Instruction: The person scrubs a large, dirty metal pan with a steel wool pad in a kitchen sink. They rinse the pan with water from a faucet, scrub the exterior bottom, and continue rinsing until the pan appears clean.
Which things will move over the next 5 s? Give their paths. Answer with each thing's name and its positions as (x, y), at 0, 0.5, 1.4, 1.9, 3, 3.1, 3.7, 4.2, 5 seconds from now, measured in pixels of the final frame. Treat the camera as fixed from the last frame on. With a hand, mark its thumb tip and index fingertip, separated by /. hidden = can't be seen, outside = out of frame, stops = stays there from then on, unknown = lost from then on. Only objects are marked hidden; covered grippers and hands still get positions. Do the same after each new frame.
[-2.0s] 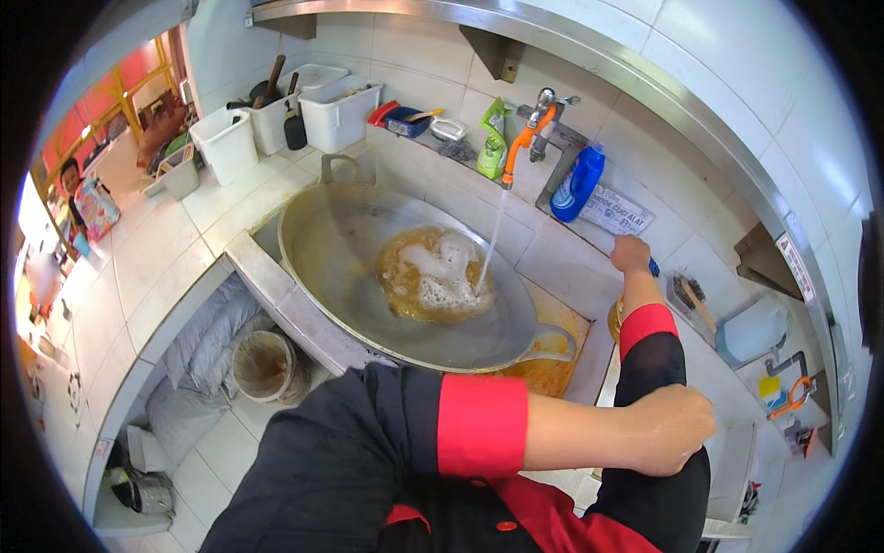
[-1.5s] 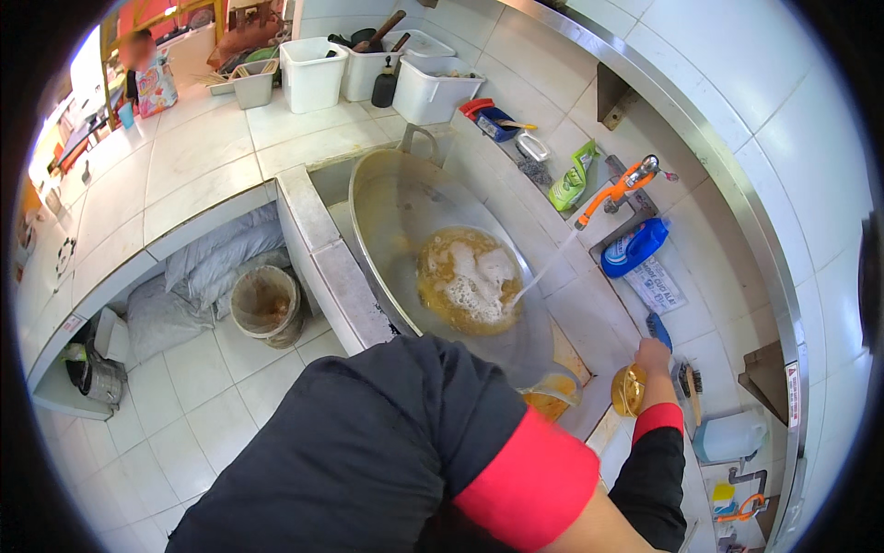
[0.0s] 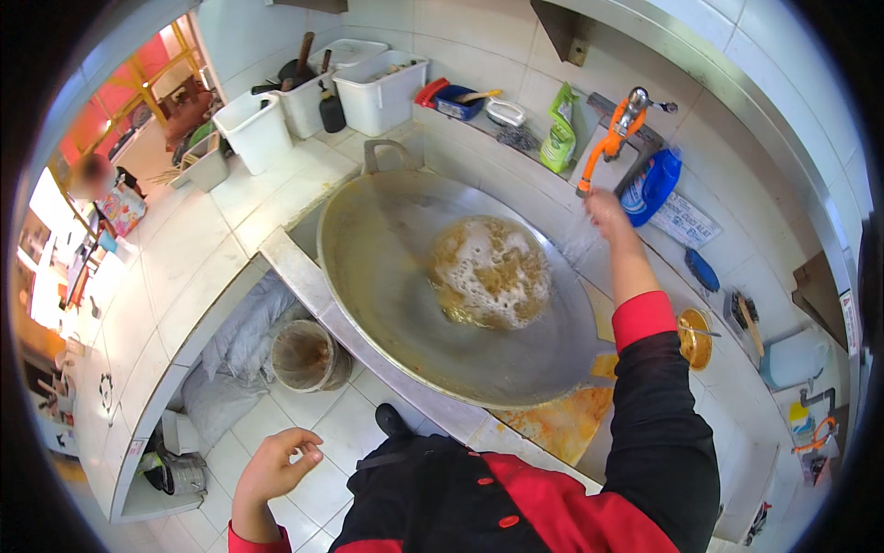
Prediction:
orange flexible faucet hose: (601, 149) (584, 130) (620, 114) (620, 112) (620, 112) (623, 112) (622, 116) (625, 113) (621, 121)
left hand: (321, 455)/(318, 447) (337, 466)/(339, 468) (324, 513)/(326, 513) (329, 531)/(330, 532) (329, 529)/(331, 529) (330, 528)/(332, 528) (343, 519)/(348, 525) stops
right hand: (576, 193)/(577, 200) (546, 132)/(544, 137) (556, 161)/(541, 160) (534, 116)/(528, 110) (533, 93)/(528, 86) (531, 92)/(527, 85) (537, 105)/(528, 96) (539, 117)/(531, 108) (548, 142)/(538, 132)

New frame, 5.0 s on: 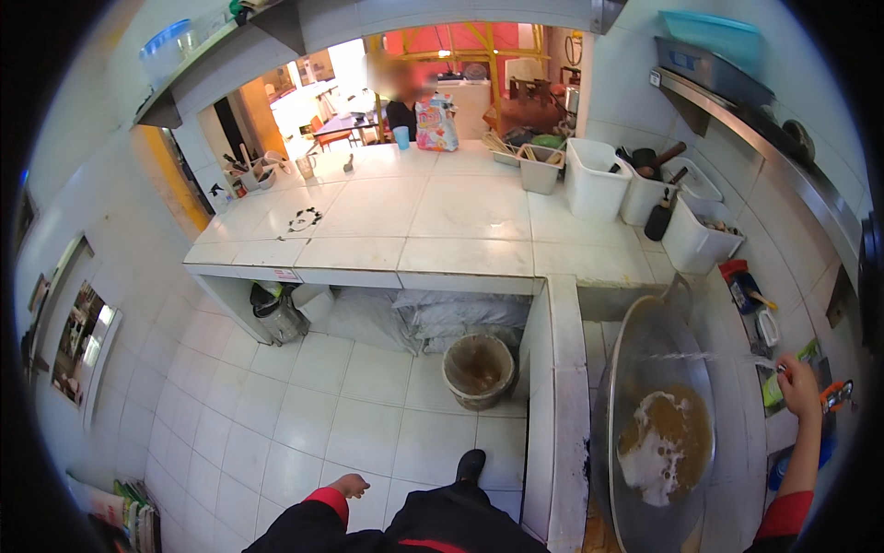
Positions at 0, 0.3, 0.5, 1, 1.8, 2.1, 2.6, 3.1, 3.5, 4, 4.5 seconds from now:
orange flexible faucet hose: (827, 394) (826, 394) (814, 390) (806, 382) (806, 382) (806, 382) (804, 376) (796, 396) (788, 417) (788, 424) (791, 424)
left hand: (368, 485)/(364, 491) (372, 488)/(367, 495) (371, 489)/(367, 496) (366, 490)/(362, 497) (361, 487)/(358, 491) (354, 481)/(354, 481) (347, 481)/(347, 480) (354, 461)/(353, 463) (355, 456)/(355, 459) unknown
right hand: (783, 379)/(784, 366) (787, 376)/(788, 358) (779, 373)/(780, 359) (749, 360)/(748, 358) (729, 342)/(729, 360) (754, 350)/(754, 344) (784, 342)/(777, 348) (777, 380)/(769, 391) (770, 418)/(764, 432) (772, 441)/(772, 447) (772, 442)/(770, 453)

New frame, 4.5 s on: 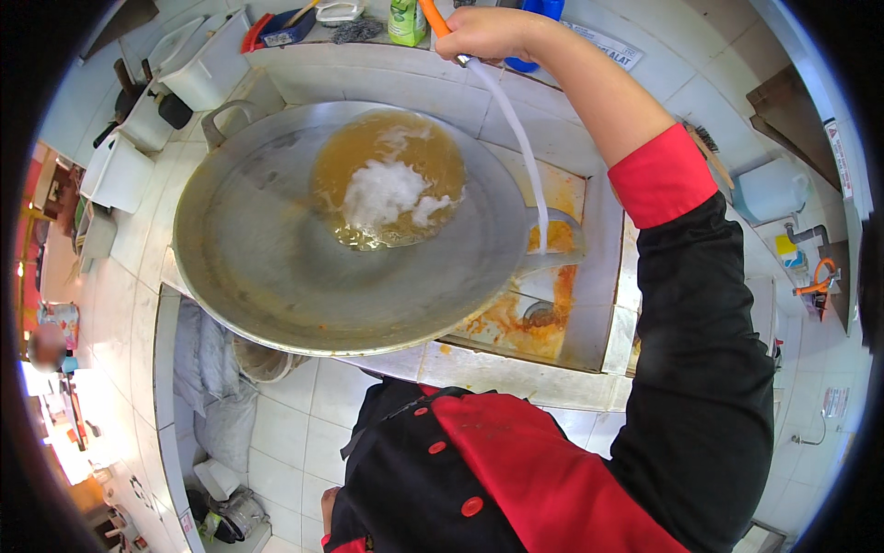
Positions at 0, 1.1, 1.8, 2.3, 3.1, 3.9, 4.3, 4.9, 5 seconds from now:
large metal wok: (352, 225) (352, 225) (352, 225) (349, 221) (392, 268) (293, 329) (331, 313) (352, 268) (363, 274)
orange flexible faucet hose: (434, 17) (422, 11) outside stops
right hand: (442, 54)/(463, 60) (412, 60)/(445, 64) (371, 57)/(382, 52) (536, 250)/(550, 255) (483, 329)/(498, 329) (377, 338)/(424, 297) (277, 410)/(269, 367) (529, 318)/(545, 301) (507, 325)/(535, 306)

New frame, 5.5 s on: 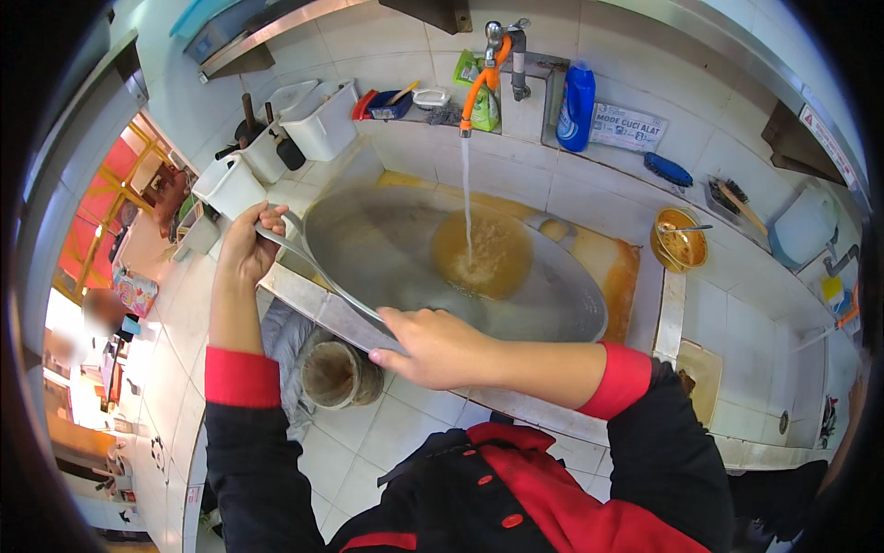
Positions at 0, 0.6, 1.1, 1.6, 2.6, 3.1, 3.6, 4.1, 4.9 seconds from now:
orange flexible faucet hose: (475, 91) (472, 93) (467, 71) (501, 83) (486, 81) (488, 88) (460, 77) stops
left hand: (265, 200)/(282, 204) (290, 215)/(305, 215) (298, 215)/(313, 215) (296, 218)/(310, 219) unknown
right hand: (376, 351)/(390, 326) (459, 134)/(472, 132) (426, 85)/(428, 90) (481, 104)/(493, 106) (453, 98)/(458, 103) (464, 113)/(469, 116) (423, 93)/(422, 97) (420, 85)/(419, 89) (419, 92)/(417, 99)

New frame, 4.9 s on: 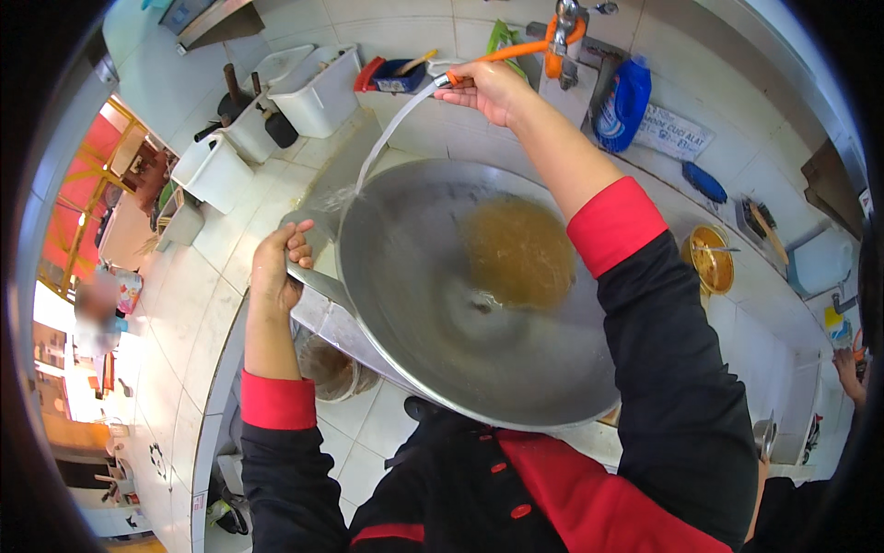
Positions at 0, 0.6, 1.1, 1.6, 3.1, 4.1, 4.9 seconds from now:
large metal wok: (481, 293) (491, 300) (491, 300) (491, 300) (457, 289) (550, 305) (502, 303)
orange flexible faucet hose: (508, 53) (522, 78) (507, 96) stops
left hand: (292, 222)/(309, 222) (445, 228)/(433, 226) (427, 143)/(445, 151) (405, 215)/(380, 199) (297, 225)/(309, 223) (265, 217)/(276, 217) (269, 248)/(279, 238)
right hand: (451, 67)/(447, 74) (464, 110)/(463, 123) (441, 149)/(422, 164) (518, 343)/(522, 328) (471, 275)/(490, 257) (701, 380)/(703, 386) (719, 348)/(724, 354)

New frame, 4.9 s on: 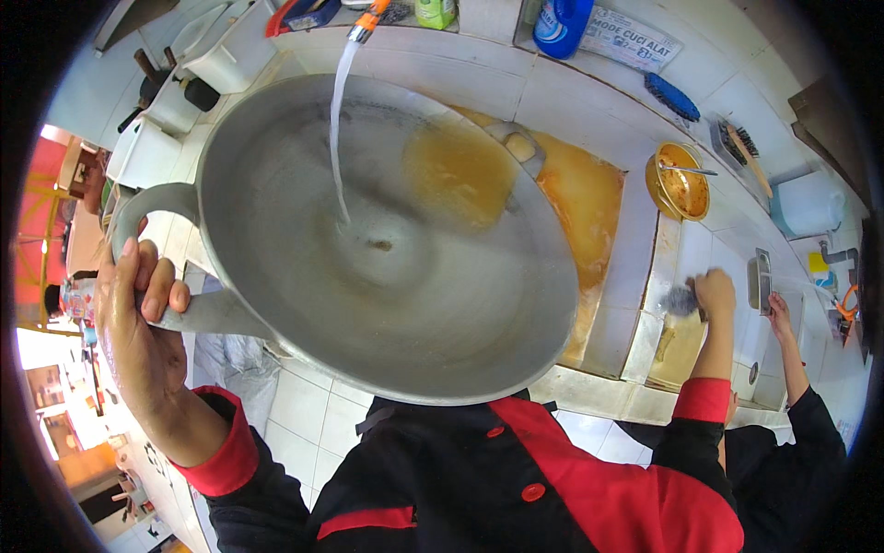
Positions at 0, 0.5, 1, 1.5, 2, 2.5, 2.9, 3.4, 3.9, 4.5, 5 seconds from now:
large metal wok: (387, 242) (354, 237) (317, 241) (327, 231) (328, 233) (341, 218) (325, 222) (348, 261) (467, 292) (463, 284) (376, 293)
steel wool pad: (678, 300) (458, 295) (328, 264) (386, 311) (335, 222) (434, 211) (432, 212) (430, 214) (603, 278) hidden hidden
left hand: (127, 242)/(140, 227) (129, 248)/(139, 241) (129, 255)/(135, 224) (142, 240)/(158, 210) (142, 245)/(150, 215) (146, 248)/(146, 220) (180, 228)/(173, 245) (166, 258)/(170, 249) (132, 274)/(146, 255) (149, 263)/(154, 259) (161, 274)/(170, 266)
right hand: (698, 279)/(704, 285) (478, 297)/(470, 288) (335, 273)/(322, 239) (398, 315)/(365, 298) (319, 204)/(313, 183) (432, 221)/(426, 198) (365, 286)/(336, 269) (433, 230)/(428, 215) (600, 276)/(589, 253) (677, 270)/(678, 261) (347, 145)/(345, 152)

